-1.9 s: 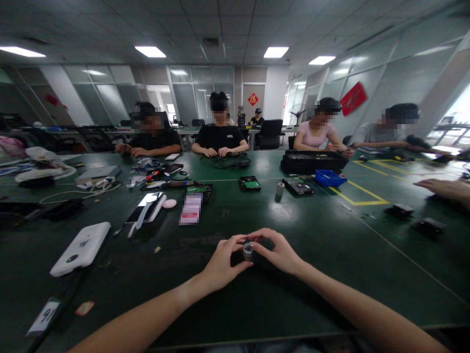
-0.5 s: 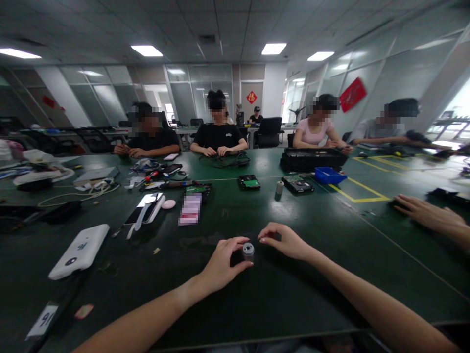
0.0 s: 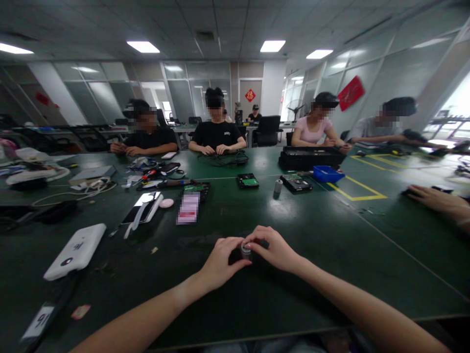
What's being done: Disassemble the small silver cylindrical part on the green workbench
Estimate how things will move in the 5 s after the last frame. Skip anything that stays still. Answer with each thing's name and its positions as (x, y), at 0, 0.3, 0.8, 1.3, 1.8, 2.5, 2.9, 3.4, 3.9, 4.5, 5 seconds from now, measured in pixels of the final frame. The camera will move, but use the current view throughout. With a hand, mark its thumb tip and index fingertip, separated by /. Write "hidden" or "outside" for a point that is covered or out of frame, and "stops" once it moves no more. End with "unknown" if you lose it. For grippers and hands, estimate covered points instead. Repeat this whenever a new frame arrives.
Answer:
left hand: (250, 263)/(248, 243) (250, 264)/(249, 243) (249, 263)/(249, 243) (250, 264)/(250, 244) (250, 263)/(250, 243) (249, 263)/(248, 243) (249, 263)/(249, 243) (248, 264)/(249, 244) (249, 262)/(250, 242) (249, 256)/(249, 239) (247, 254)/(249, 244)
right hand: (248, 245)/(243, 245) (246, 247)/(248, 247) (245, 246)/(243, 247) (260, 245)/(257, 246) (260, 244)/(257, 241) (248, 246)/(244, 243) (249, 243)/(247, 224) (249, 248)/(246, 232) (264, 238)/(265, 240) (261, 248)/(267, 248) (253, 240)/(261, 248)

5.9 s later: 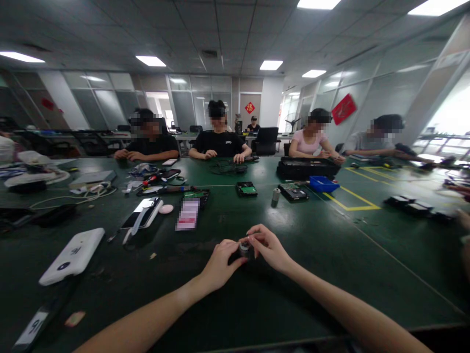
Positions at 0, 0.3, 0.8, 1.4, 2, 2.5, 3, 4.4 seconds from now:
right hand: (248, 239)/(249, 236) (249, 238)/(253, 233) (247, 243)/(249, 239) (265, 255)/(263, 247) (256, 243)/(252, 241) (247, 244)/(241, 243) (244, 244)/(250, 244) (255, 241)/(264, 240)

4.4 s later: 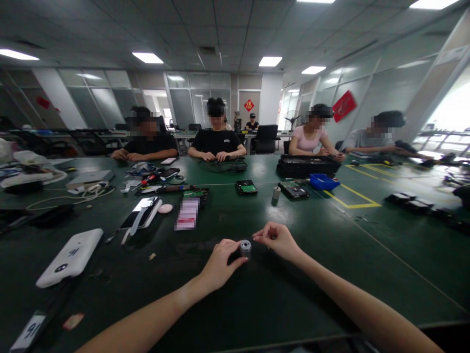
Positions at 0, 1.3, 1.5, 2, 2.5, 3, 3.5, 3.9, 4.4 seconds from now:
right hand: (255, 240)/(264, 239) (240, 243)/(251, 242) (242, 241)/(253, 237) (266, 258)/(270, 248) (264, 252)/(273, 245) (247, 241)/(257, 243) (245, 242)/(254, 243) (246, 239)/(246, 234) (248, 241)/(250, 231)

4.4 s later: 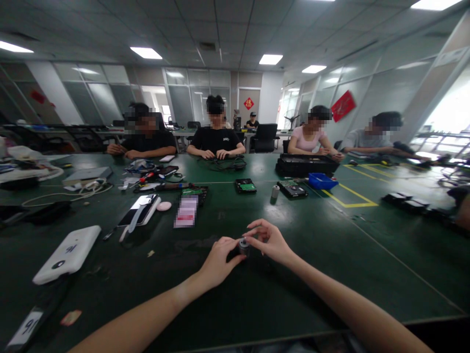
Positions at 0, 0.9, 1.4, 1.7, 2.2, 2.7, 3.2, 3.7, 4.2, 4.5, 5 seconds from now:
right hand: (247, 239)/(249, 229) (267, 254)/(264, 245) (259, 243)/(260, 237) (247, 243)/(250, 239) (246, 243)/(246, 240) (249, 237)/(246, 233) (245, 244)/(244, 239) (263, 247)/(262, 242) (260, 245)/(261, 240) (249, 237)/(252, 237) (245, 240)/(244, 237)

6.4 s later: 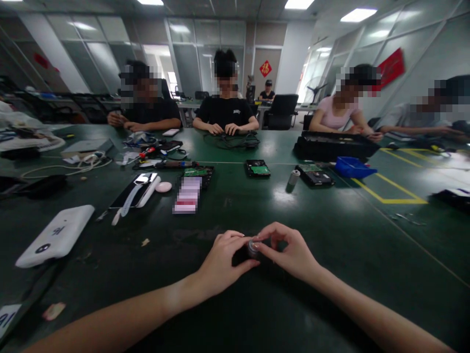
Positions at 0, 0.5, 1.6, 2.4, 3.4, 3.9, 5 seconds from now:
small silver cylindrical motor: (253, 250) (256, 247) (254, 251) (257, 254) stops
left hand: (256, 263)/(257, 243) (256, 262)/(256, 243) (256, 264)/(257, 247) (257, 267)/(259, 249) (259, 248)/(260, 244) (236, 244)/(233, 232) (256, 248)/(256, 240)
right hand: (255, 246)/(256, 241) (275, 249)/(278, 249) (264, 247)/(270, 254) (269, 252)/(269, 243) (258, 271)/(254, 250) stops

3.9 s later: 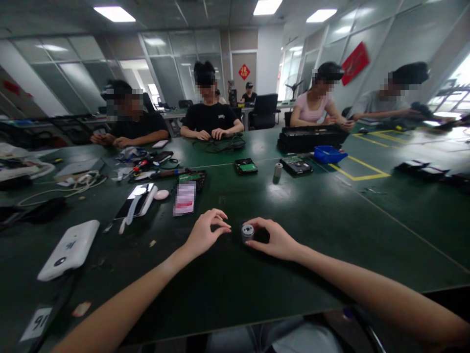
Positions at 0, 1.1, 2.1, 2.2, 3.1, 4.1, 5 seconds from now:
left hand: (230, 227)/(226, 219) (245, 226)/(245, 221) (249, 233)/(247, 227) (249, 233)/(247, 224) (230, 224)/(229, 212) (251, 232)/(250, 220) (249, 228)/(249, 221)

